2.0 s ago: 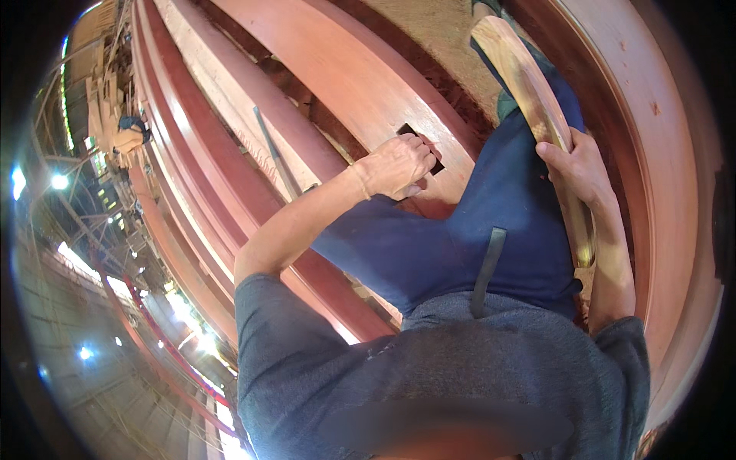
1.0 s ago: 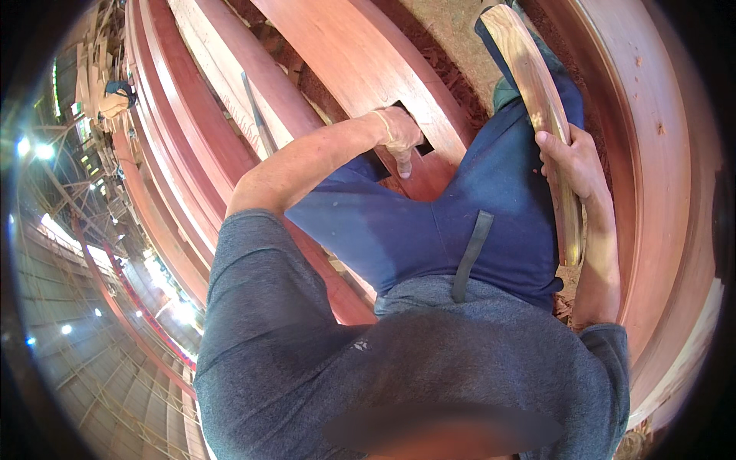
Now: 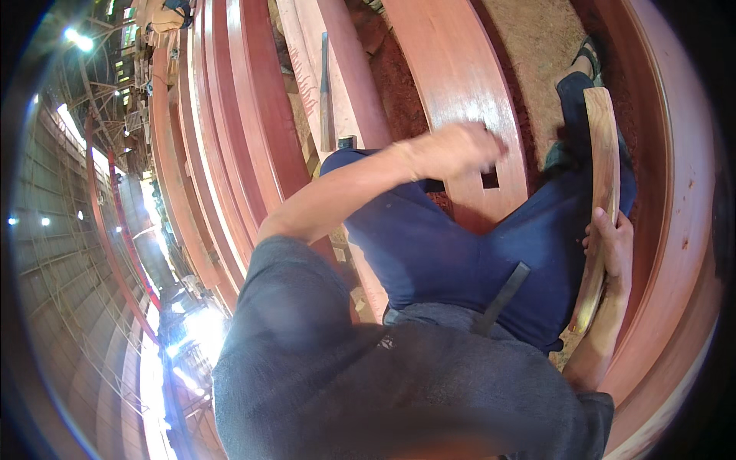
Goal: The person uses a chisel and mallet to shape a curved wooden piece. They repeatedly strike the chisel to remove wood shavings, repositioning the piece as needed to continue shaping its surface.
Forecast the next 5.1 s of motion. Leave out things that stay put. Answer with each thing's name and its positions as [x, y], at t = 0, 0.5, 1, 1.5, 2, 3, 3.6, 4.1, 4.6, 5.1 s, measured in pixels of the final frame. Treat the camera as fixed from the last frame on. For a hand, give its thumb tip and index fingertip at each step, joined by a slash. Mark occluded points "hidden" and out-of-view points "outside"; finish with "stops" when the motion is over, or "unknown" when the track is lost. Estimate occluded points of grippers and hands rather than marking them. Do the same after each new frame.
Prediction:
wooden block mallet: [605, 195] [605, 207] [602, 209] [617, 233] [624, 257] [622, 237] [632, 248] [630, 252] [633, 259] [638, 265]
wooden-handled chisel: [325, 92] [322, 89] [277, 78] [387, 161] [382, 182] [338, 212] [341, 103] [373, 92] [345, 79] [337, 93]
left hand: [475, 164]/[485, 153] [329, 120]/[318, 119] [242, 121]/[253, 102] [226, 159]/[199, 109] [132, 188]/[204, 95] [209, 196]/[241, 184] [185, 61]/[222, 59] [251, 25]/[274, 36] [225, 49]/[249, 52] [228, 59]/[244, 69]
right hand: [595, 207]/[594, 214] [594, 206]/[592, 212] [592, 203]/[589, 208] [603, 254]/[601, 232] [598, 308]/[604, 266] [601, 263]/[607, 252] [603, 276]/[614, 263] [599, 286]/[611, 276] [598, 286]/[607, 279] [606, 286]/[611, 285]

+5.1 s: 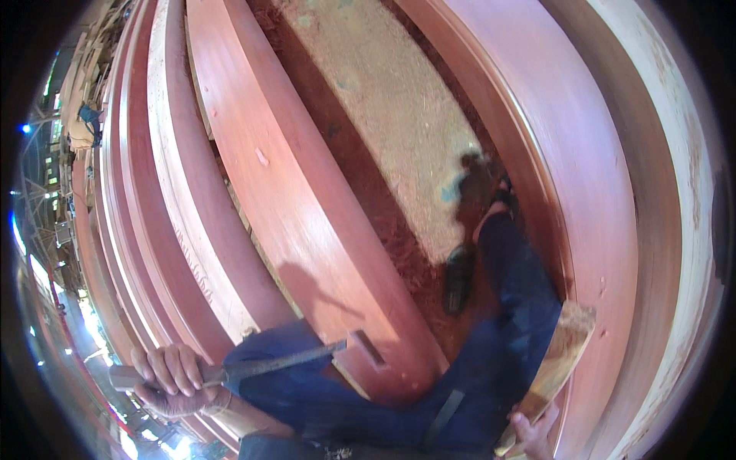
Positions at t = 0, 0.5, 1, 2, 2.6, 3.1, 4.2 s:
wooden block mallet: [554, 370] [535, 360] [520, 368] [515, 370] [495, 459] outside outside
wooden-handled chisel: [224, 374] [226, 418] outside [235, 380] [340, 389] [300, 339] [339, 392]
left hand: [134, 382]/[147, 375] [153, 445]/[156, 432] outside [130, 389]/[164, 391] [336, 379]/[324, 372] [340, 328]/[324, 315] [355, 376]/[342, 376]
right hand: [519, 409]/[531, 391] [506, 402]/[518, 386] [503, 389]/[515, 371] [500, 391]/[510, 370] outside/[502, 436] outside outside

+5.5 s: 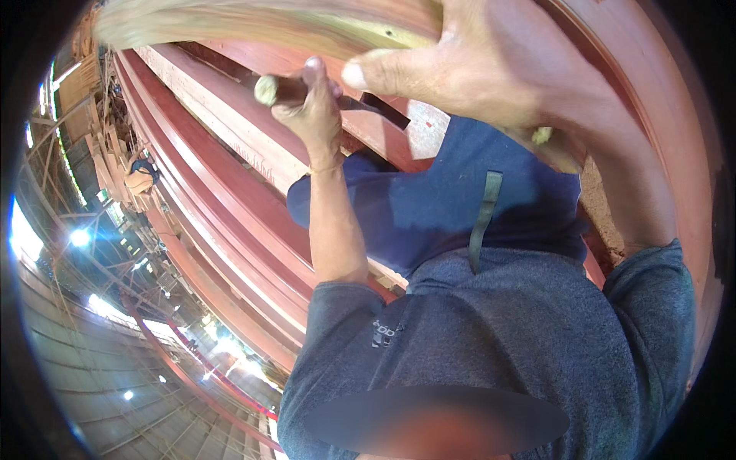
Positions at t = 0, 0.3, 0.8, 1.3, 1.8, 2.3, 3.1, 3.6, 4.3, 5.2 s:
wooden block mallet: [362, 25] [372, 77] [366, 63] [338, 87] [359, 32] [407, 23] [389, 46] [374, 59] [537, 46] [371, 50]
wooden-handled chisel: [327, 99] hidden hidden hidden [321, 114] [300, 101] [333, 98] [316, 112] [282, 142] [332, 116]
left hand: [316, 63]/[314, 75] [334, 77]/[323, 72] [344, 71]/[332, 60] [335, 80]/[319, 73] [279, 101]/[283, 98] [270, 66]/[256, 74] [317, 72]/[307, 76] [349, 61]/[344, 60] [195, 199]/[220, 187] [353, 84]/[335, 85]
right hand: [368, 57]/[398, 37] [382, 97]/[406, 62] [399, 91]/[406, 69] [370, 110]/[377, 61] [365, 67]/[385, 26] [410, 57]/[440, 20] [412, 78]/[420, 42] [408, 94]/[418, 54] [541, 82]/[556, 69] [412, 93]/[395, 41]

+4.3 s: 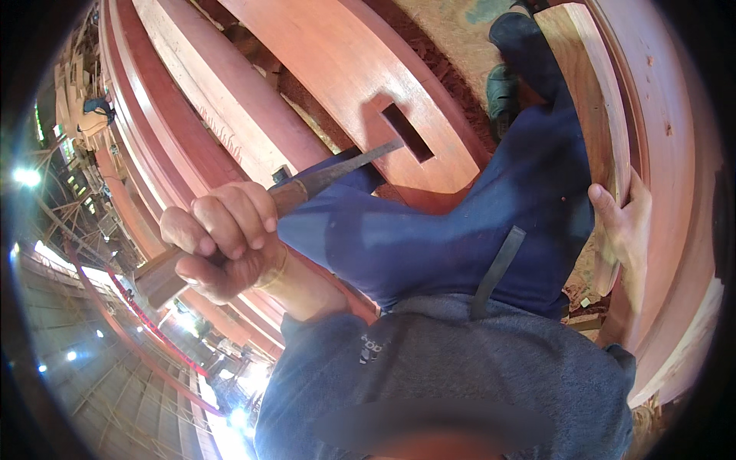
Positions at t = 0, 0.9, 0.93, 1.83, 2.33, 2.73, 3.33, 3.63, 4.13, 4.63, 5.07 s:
wooden block mallet: [601, 144] [481, 112] [489, 98] [485, 225] [570, 168] [618, 268] [608, 216] [589, 165] [576, 161] [584, 158] [586, 161]
wooden-handled chisel: [299, 190] [357, 140] [358, 142] [438, 165] [336, 218] [522, 295] [575, 271] [560, 241] [560, 234] [564, 234] [561, 221]
left hand: [170, 282]/[201, 248] [399, 106]/[372, 97] [385, 111]/[357, 103] [457, 224]/[448, 190] [334, 275]/[320, 256] [545, 394]/[530, 387] [405, 210]/[406, 161] [384, 178]/[402, 143] [405, 194]/[396, 150] [412, 190]/[399, 145] [407, 187]/[394, 149]
right hand: [592, 187]/[602, 167] [510, 203]/[516, 117] [519, 192]/[537, 97] [551, 258]/[555, 197] [566, 272]/[558, 195] [626, 322]/[568, 229] [618, 253]/[571, 178] [594, 206]/[550, 162] [587, 199]/[554, 187] [596, 195]/[561, 183] [600, 183]/[563, 176]

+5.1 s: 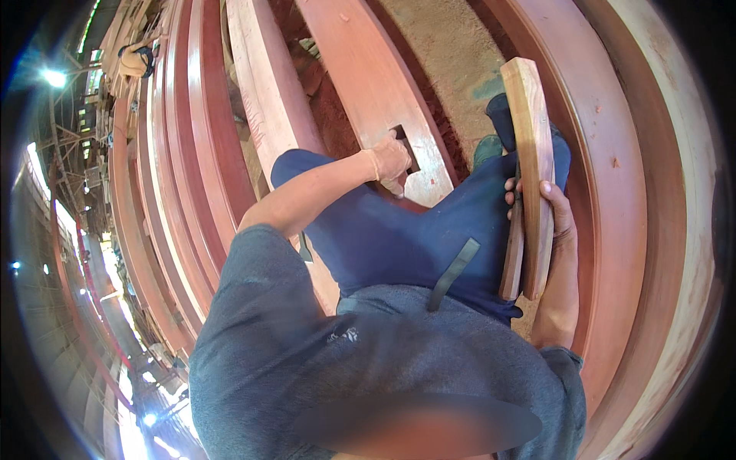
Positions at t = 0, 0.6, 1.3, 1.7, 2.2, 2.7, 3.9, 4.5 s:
wooden block mallet: [536, 170] [538, 172] [543, 173] [526, 164] [477, 139] [556, 133] [563, 183] [561, 181]
wooden-handled chisel: [516, 219] [520, 207] [523, 200] [504, 209] [448, 223] [286, 119] [361, 123] [345, 122]
left hand: [394, 199]/[392, 169] [413, 201]/[406, 176] [417, 201]/[407, 178] [451, 231]/[455, 204] [450, 251]/[469, 237] [211, 155]/[257, 97] [386, 102]/[384, 101] [338, 84]/[336, 101]
right hand: [546, 182]/[519, 186] [548, 179]/[523, 184] [553, 177]/[527, 184] [543, 176]/[511, 186] [505, 163]/[471, 168] [551, 161]/[539, 155] [552, 191]/[556, 192] [550, 190]/[555, 190]

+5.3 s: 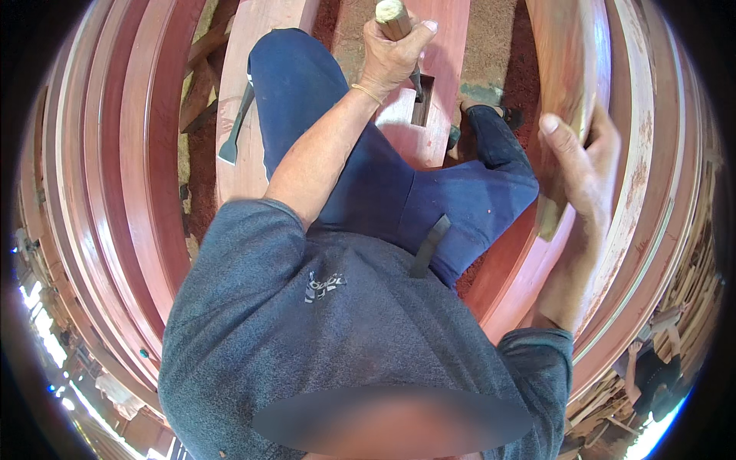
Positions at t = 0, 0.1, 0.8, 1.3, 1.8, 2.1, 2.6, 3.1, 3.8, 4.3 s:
wooden block mallet: [566, 98] [574, 79] [562, 71] [597, 130] [600, 117] [538, 99] [588, 144] [523, 115] [509, 213] [506, 227]
wooden-handled chisel: [406, 52] [407, 51] [425, 54] [420, 53] [410, 60] [410, 62] [426, 60] [438, 67] [444, 76] [438, 71]
left hand: [431, 28]/[422, 36] [429, 28]/[420, 32] [457, 40]/[443, 47] [447, 23]/[429, 27] [438, 43]/[425, 44] [445, 50]/[434, 56] [457, 52]/[444, 56] [468, 59]/[452, 65] [476, 72]/[464, 71] [463, 77]/[455, 76]
right hand: [542, 118]/[554, 100] [537, 100]/[558, 68] [531, 95]/[560, 78] [578, 161]/[591, 130] [562, 139]/[582, 108] [509, 130]/[543, 101] [563, 177]/[584, 150] [507, 145]/[537, 135] [495, 224]/[499, 227] [494, 229]/[491, 231]

